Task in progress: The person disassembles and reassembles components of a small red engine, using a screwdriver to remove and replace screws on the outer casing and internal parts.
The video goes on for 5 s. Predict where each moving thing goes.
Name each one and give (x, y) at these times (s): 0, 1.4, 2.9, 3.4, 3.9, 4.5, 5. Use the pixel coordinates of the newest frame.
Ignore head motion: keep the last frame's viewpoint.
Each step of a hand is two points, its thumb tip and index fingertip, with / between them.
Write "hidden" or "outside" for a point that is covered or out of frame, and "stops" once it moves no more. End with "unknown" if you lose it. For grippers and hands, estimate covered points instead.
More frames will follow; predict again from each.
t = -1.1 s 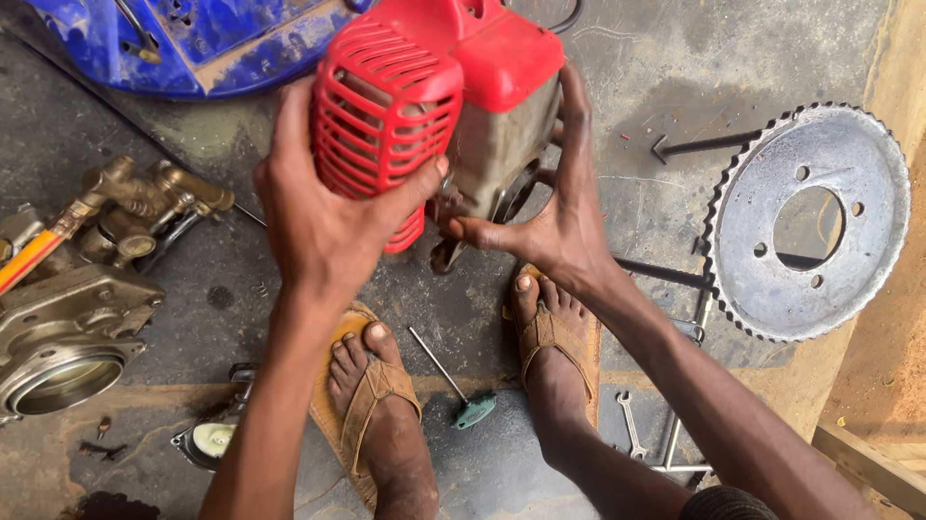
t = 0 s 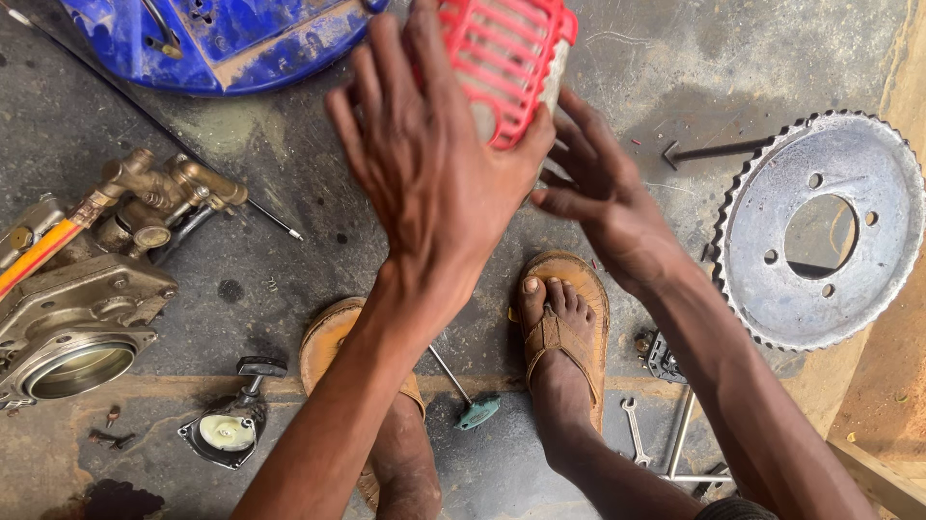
small engine with red casing: (489, 72) (488, 106) (480, 149) (579, 146) (594, 160) (530, 168) (507, 152)
left hand: (543, 108)/outside (528, 145)/(435, 37) (537, 179)/(443, 63) (543, 198)/(518, 135) (513, 142)/(507, 129) (492, 165)/(451, 130) (500, 244)/(424, 171)
right hand: (535, 207)/(557, 85) (499, 240)/(541, 145) (512, 273)/(532, 191) (576, 223)/(689, 86) (635, 196)/(680, 120) (586, 214)/(599, 140) (614, 185)/(592, 138)

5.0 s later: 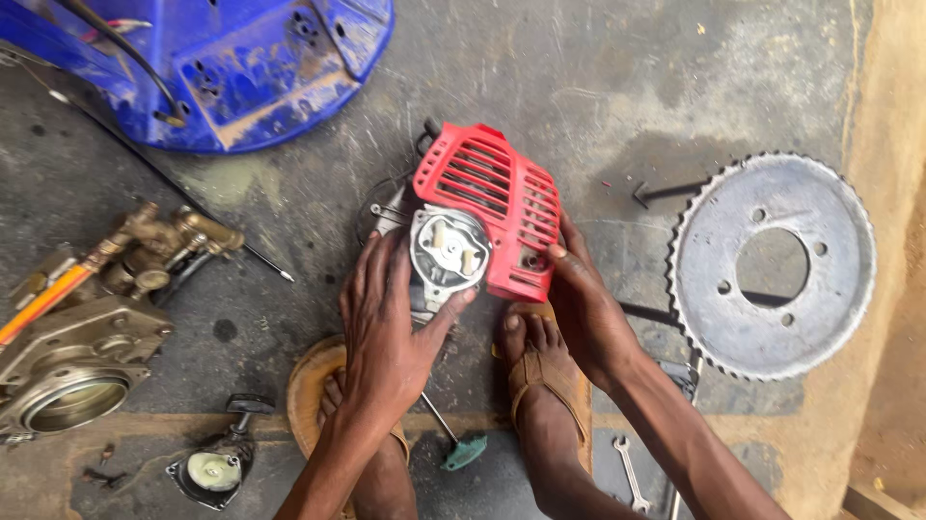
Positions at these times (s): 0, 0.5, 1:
left hand: (467, 296)/(404, 236) (479, 320)/(423, 269) (434, 335)/(406, 291)
right hand: (554, 248)/(549, 207) (538, 229)/(551, 177) (687, 392)/(682, 381)

